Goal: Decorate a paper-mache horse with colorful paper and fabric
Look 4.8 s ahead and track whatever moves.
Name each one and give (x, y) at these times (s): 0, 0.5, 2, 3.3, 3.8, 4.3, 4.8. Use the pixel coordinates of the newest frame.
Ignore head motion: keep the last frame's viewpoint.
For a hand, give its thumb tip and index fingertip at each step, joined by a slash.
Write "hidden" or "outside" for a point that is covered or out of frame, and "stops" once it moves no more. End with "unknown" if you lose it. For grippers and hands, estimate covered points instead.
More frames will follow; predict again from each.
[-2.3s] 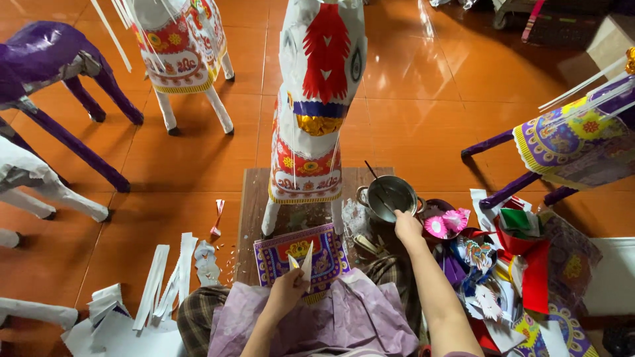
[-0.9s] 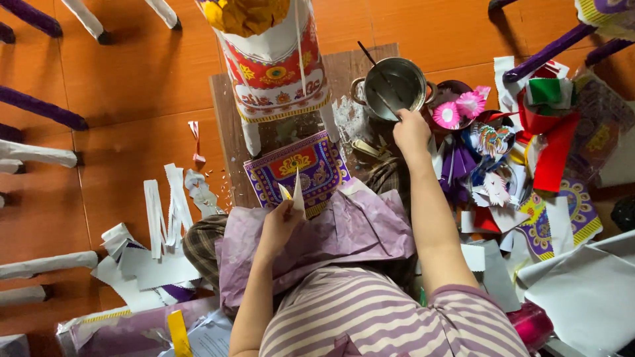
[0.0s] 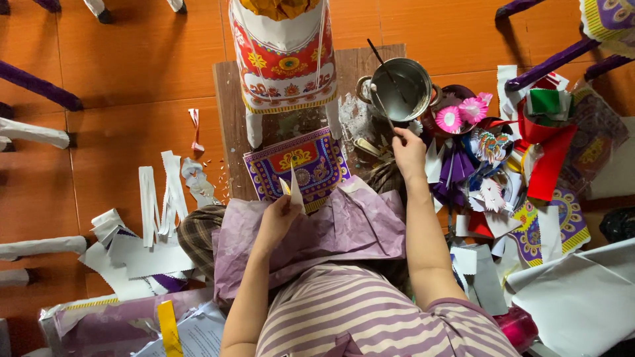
wooden glue stick: (383, 108) (380, 115) (356, 126) (322, 192) (317, 193) (314, 194) (326, 192)
pointed white and gold paper ear: (296, 191) (299, 191) (266, 176) (247, 175) (254, 176) (259, 172) (257, 165)
pointed white and gold paper ear: (286, 188) (289, 190) (261, 178) (243, 178) (247, 176) (253, 172) (254, 165)
left hand: (301, 210)/(296, 207) (306, 213)/(302, 214) (283, 189)/(284, 196) (254, 189)/(258, 189) (261, 194)/(266, 196) (265, 191)/(273, 191) (267, 183)/(273, 176)
right hand: (397, 140)/(395, 128) (388, 142)/(387, 136) (386, 159)/(377, 149) (344, 196)/(334, 189) (347, 194)/(338, 191) (347, 204)/(338, 201) (357, 203)/(346, 199)

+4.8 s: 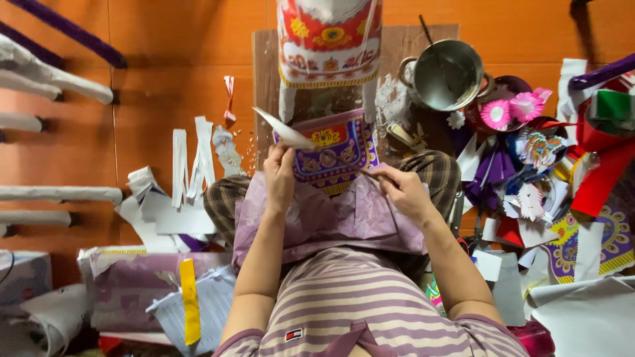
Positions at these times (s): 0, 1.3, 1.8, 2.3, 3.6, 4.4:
wooden glue stick: (351, 167) (457, 103) stops
pointed white and gold paper ear: (286, 131) outside hidden hidden hidden hidden
pointed white and gold paper ear: (283, 131) outside hidden hidden hidden hidden
left hand: (294, 151)/(301, 145) outside unknown
right hand: (382, 182)/(371, 177) outside unknown

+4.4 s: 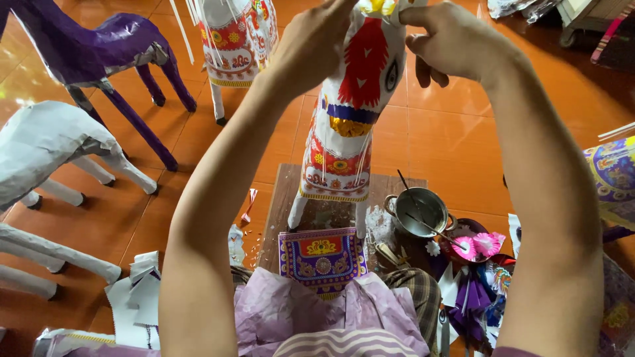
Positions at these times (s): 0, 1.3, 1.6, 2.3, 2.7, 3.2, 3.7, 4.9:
pink paper flower: (486, 244) (486, 244) (486, 244) (486, 244) (486, 244) (486, 244) (486, 244) (377, 260)
right hand: (422, 43)/(395, 32) (426, 14)/(413, 20) (425, 18)/(419, 20) (421, 24)/(419, 35) (448, 135)/(448, 132) (472, 290)/(472, 287) (492, 246)/(506, 239) (388, 264)/(396, 261)

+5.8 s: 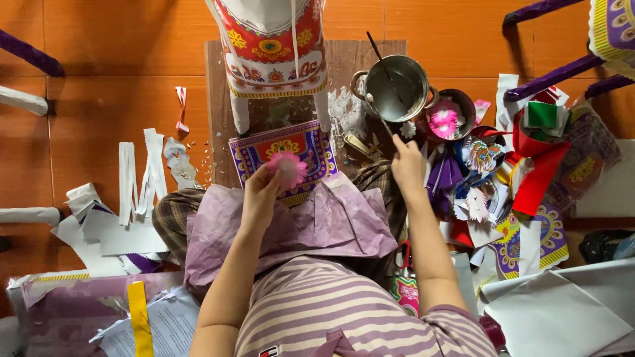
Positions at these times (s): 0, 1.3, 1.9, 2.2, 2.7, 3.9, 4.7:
wooden glue stick: (383, 121) (308, 186) (337, 163) (376, 137) (428, 103) stops
pink paper flower: (287, 170) (279, 163) (278, 159) (287, 162) (285, 163) (286, 167) (288, 170)
left hand: (282, 172)/(286, 168) (268, 168)/(275, 158) (267, 167)/(272, 154) (274, 167)/(279, 156) (268, 168)/(274, 159) (266, 172)/(273, 164) (268, 175)/(275, 167)
right hand: (399, 153)/(394, 136) (344, 202)/(336, 196) (368, 197)/(362, 186) (386, 168)/(382, 158) (410, 135)/(409, 135) (418, 131)/(420, 132) (413, 130)/(417, 133)

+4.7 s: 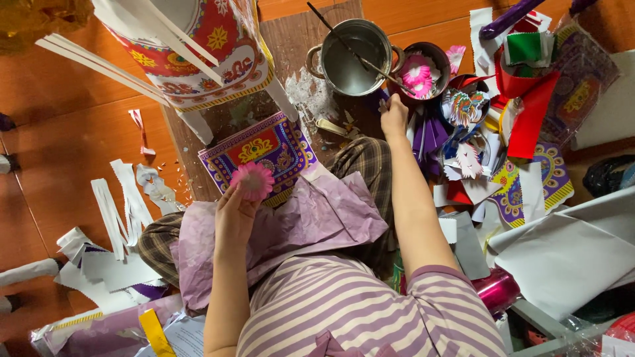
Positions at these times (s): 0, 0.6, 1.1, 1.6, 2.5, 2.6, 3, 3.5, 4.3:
pink paper flower: (252, 182) (255, 180) (278, 181) (277, 189) (293, 197) (293, 197) (291, 180) (284, 176) (287, 176)
small white paper flower: (383, 106) (381, 105) (335, 135) (306, 144) (301, 160) (300, 159) (304, 150) (292, 169) hidden
left hand: (238, 188)/(244, 177) (241, 187)/(247, 177) (265, 185)/(271, 177) (264, 192)/(273, 187) (284, 201)/(294, 194) (284, 201)/(293, 194) (280, 182)/(285, 177) (273, 174)/(282, 176) (294, 185)/(290, 174)
right hand: (384, 103)/(388, 106) (377, 119)/(380, 117) (360, 138)/(347, 137) (309, 155)/(309, 142) (301, 169)/(299, 155) (300, 168)/(298, 156) (299, 157)/(300, 152) (281, 189)/(277, 178) (291, 182)/(293, 171)

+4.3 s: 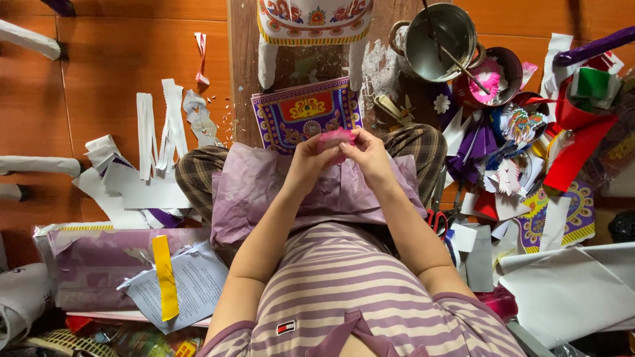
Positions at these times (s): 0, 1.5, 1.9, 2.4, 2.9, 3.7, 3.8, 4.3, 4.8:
wooden glue stick: (463, 68) (464, 46) (426, 71) (424, 72) (430, 62) (337, 136) (362, 135) (365, 146) (401, 130)
pink paper flower: (336, 140) (310, 127) (315, 129) (308, 131) (308, 130) (307, 116) (305, 115) (304, 107) (316, 100)
left hand: (342, 150)/(340, 139) (299, 133)/(300, 126) (304, 134)/(308, 125) (297, 136)/(300, 127) (297, 136)/(299, 125) (289, 123)/(297, 113) (288, 122)/(296, 111) (287, 117)/(295, 106) (293, 109)/(305, 97)
right hand: (338, 147)/(342, 137) (471, 59)/(473, 60) (431, 106)/(432, 97) (432, 100)/(426, 99) (440, 84)/(431, 85) (373, 158)/(368, 151) (380, 152)/(376, 143) (379, 154)/(374, 148) (394, 93)/(418, 51)

